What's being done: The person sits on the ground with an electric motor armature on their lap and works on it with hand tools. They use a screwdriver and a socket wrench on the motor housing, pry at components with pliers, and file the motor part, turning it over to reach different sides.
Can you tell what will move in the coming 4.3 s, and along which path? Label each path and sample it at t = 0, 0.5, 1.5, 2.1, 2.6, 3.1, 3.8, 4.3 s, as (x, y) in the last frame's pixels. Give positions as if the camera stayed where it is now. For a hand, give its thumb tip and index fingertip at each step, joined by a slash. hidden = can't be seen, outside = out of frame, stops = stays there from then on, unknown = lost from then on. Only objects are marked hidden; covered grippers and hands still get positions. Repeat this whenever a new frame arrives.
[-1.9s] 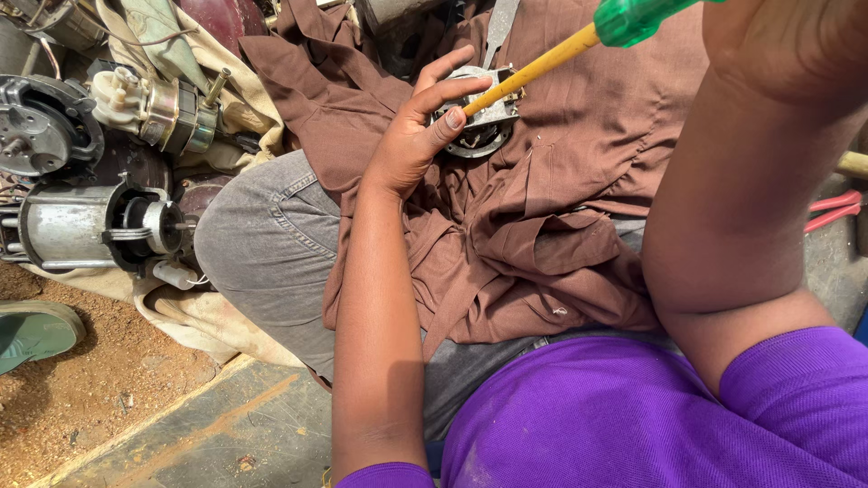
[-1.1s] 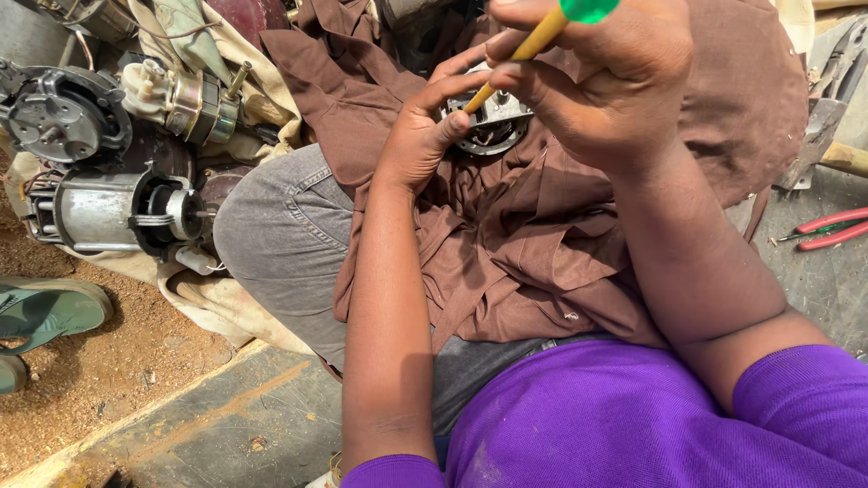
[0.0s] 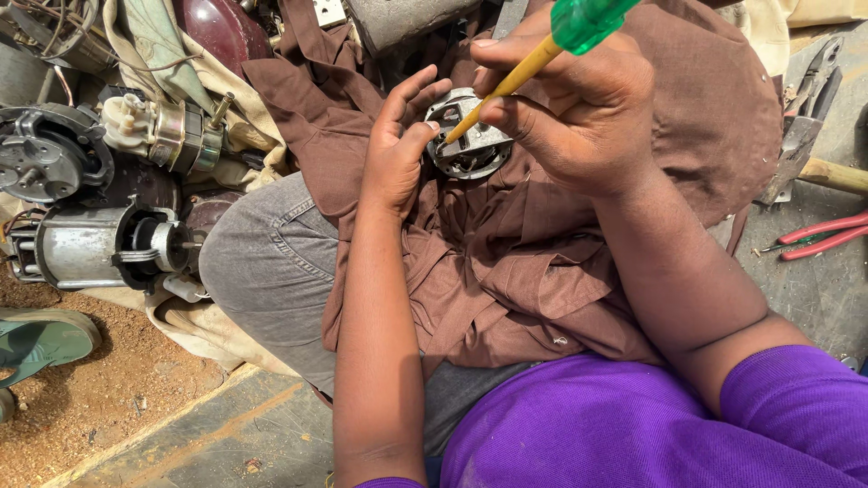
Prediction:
small electric motor with metal bracket: (468, 134) (471, 137) (470, 137) (472, 132) (472, 131) (481, 130) (487, 138) (484, 139)
yellow screwdriver with green handle: (529, 66) (515, 58) (527, 45) (537, 24) hidden hidden (608, 38) (603, 53)
left hand: (431, 128)/(433, 73) (435, 136)/(428, 90) (438, 176)/(433, 139) (444, 170)/(433, 113) (456, 164)/(439, 106) (507, 159)/(473, 95) (507, 171)/(502, 105) (510, 168)/(509, 112)
right hand: (486, 110)/(488, 40) (495, 106)/(490, 46) (499, 88)/(506, 12) (537, 38)/outside unknown

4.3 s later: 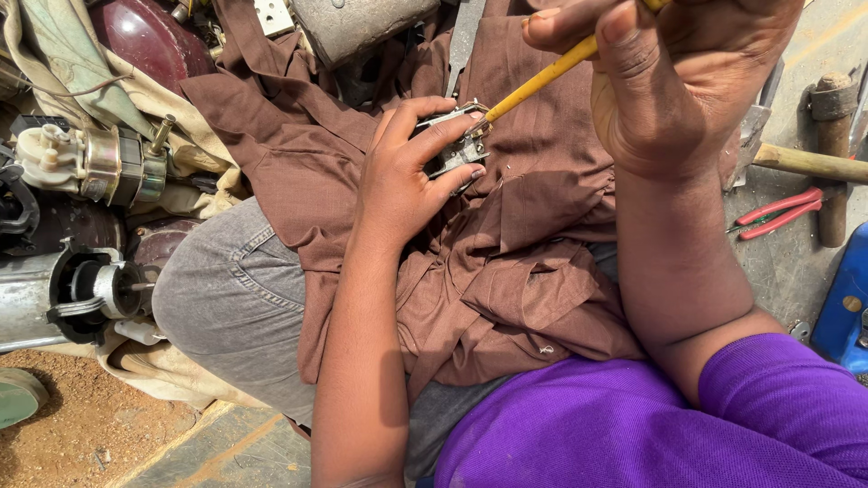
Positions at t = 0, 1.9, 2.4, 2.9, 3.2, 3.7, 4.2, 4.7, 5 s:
small electric motor with metal bracket: (452, 146) (455, 141) (447, 147) (438, 157) (442, 154) (454, 142) (464, 140) stops
yellow screwdriver with green handle: (570, 60) hidden (515, 152) stops
steel T-handle socket wrench: hidden hidden hidden outside outside outside (681, 24) (613, 54) (572, 57)
left hand: (480, 174)/(475, 118) (489, 179)/(462, 88) (490, 191)/(433, 66) (468, 194)/(425, 92) (472, 192)/(432, 92) (487, 182)/(453, 84) (496, 180)/(484, 102) (498, 162)/(485, 100) (498, 143)/(487, 95)

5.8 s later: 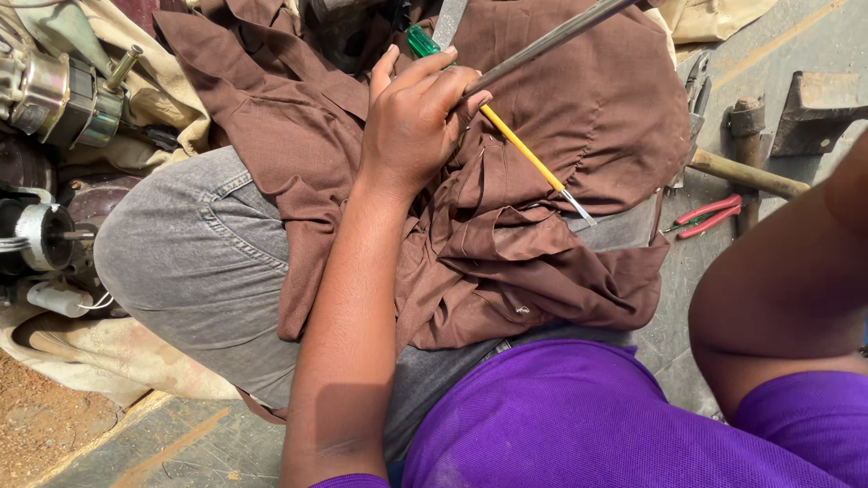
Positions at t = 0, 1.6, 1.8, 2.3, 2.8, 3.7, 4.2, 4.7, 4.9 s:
small electric motor with metal bracket: hidden (446, 105) (448, 101) (441, 106) (426, 115) (422, 120) (425, 117) (434, 114) (437, 112)
steel T-handle socket wrench: (576, 27) (535, 15) (555, 28) (575, 7) outside (527, 11) outside outside outside
left hand: (490, 93)/(472, 83) (481, 135)/(445, 67) (482, 135)/(447, 69) (474, 137)/(440, 75) (460, 138)/(422, 77) (459, 137)/(423, 70) (460, 138)/(421, 84) (466, 142)/(431, 77) (468, 141)/(440, 74)
right hand: (799, 94)/(791, 80) (762, 8)/outside (757, 20)/outside (721, 21)/outside outside (537, 26)/outside outside outside outside

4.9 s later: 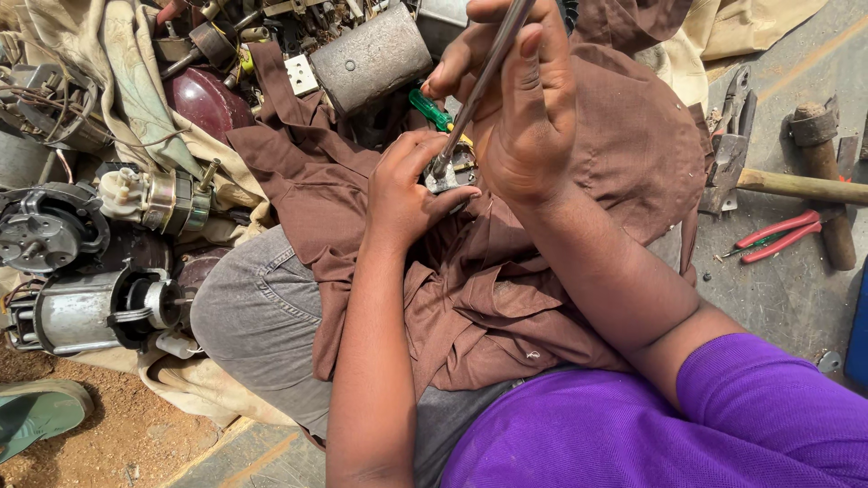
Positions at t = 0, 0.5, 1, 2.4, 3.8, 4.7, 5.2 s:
steel T-handle socket wrench: (494, 61) (464, 64) (462, 100) (480, 72) (529, 80) hidden hidden
left hand: (483, 192)/(452, 138) (483, 193)/(457, 143) (485, 194)/(458, 146) (482, 190)/(454, 141) (480, 194)/(457, 148) (455, 181)/(445, 148) (454, 175)/(443, 166)
right hand: (527, 55)/(484, 25) (488, 84)/(463, 34) (488, 97)/(450, 42) (508, 81)/(502, 13) outside/(604, 40) unknown

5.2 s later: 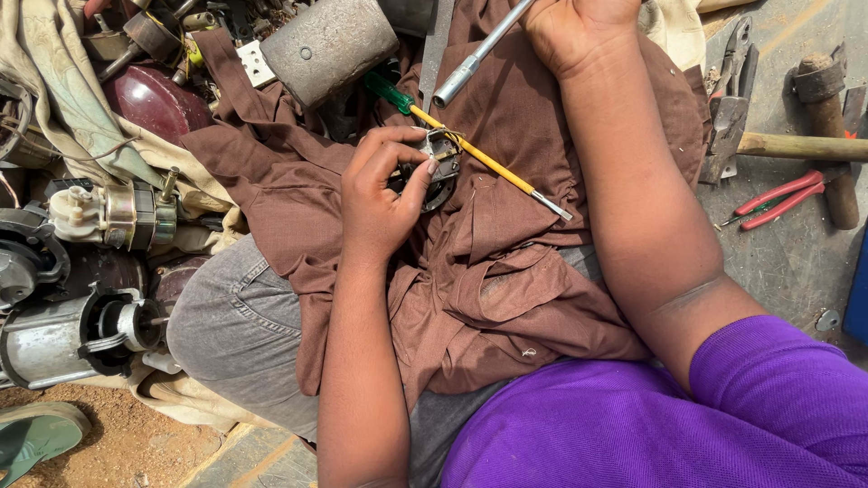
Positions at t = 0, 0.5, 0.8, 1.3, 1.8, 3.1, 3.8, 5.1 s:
small electric motor with metal bracket: (427, 169) (409, 170) (409, 170) (409, 170) (409, 170) (421, 175) (335, 156) (401, 212)
yellow screwdriver with green handle: (465, 146) (465, 146) (465, 146) (465, 146) (465, 146) (456, 132) (450, 130) (394, 106)
steel T-handle socket wrench: hidden (431, 48) (438, 182) (430, 234) (384, 48) (571, 30) stops
left hand: (434, 162)/(422, 154) (328, 156)/(332, 123) (249, 144)/(266, 121) (297, 127)/(291, 113) (319, 109)/(304, 80) (439, 192)/(394, 136) (253, 153)/(314, 114) (331, 169)/(366, 137)

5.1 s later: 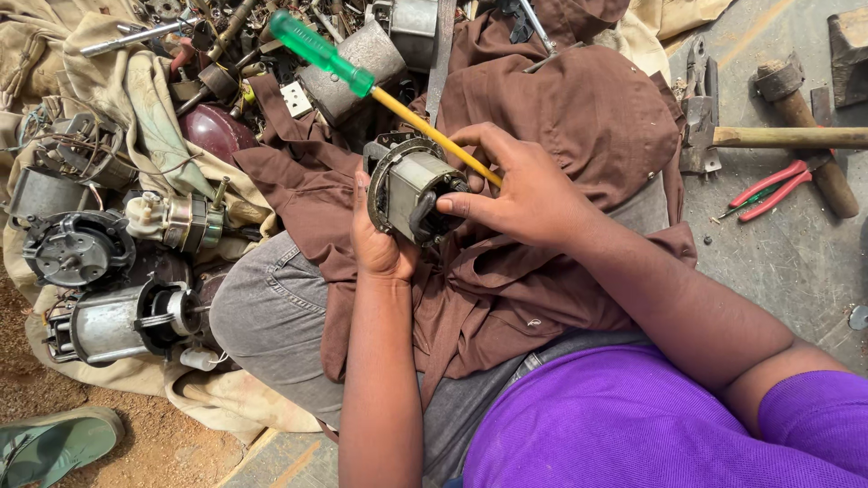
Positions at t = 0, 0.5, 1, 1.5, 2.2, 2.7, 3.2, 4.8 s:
small electric motor with metal bracket: (411, 190) (378, 161) (354, 174) (433, 202) (419, 188) (433, 188) (442, 203) (456, 206)
yellow screwdriver with green handle: (404, 114) (514, 117) (533, 81) (420, 132) (488, 97) (495, 101) (509, 109) (546, 76)
left hand: (354, 175)/(383, 151) (416, 178)/(344, 160) (288, 174)/(288, 160) (364, 186)/(397, 169) (455, 217)/(390, 157) (457, 194)/(422, 157) (469, 222)/(448, 158) (468, 220)/(469, 175)
right hand: (449, 209)/(453, 151) (587, 193)/(572, 130) (527, 188)/(531, 142) (460, 205)/(439, 162) (493, 161)/(508, 72) unknown

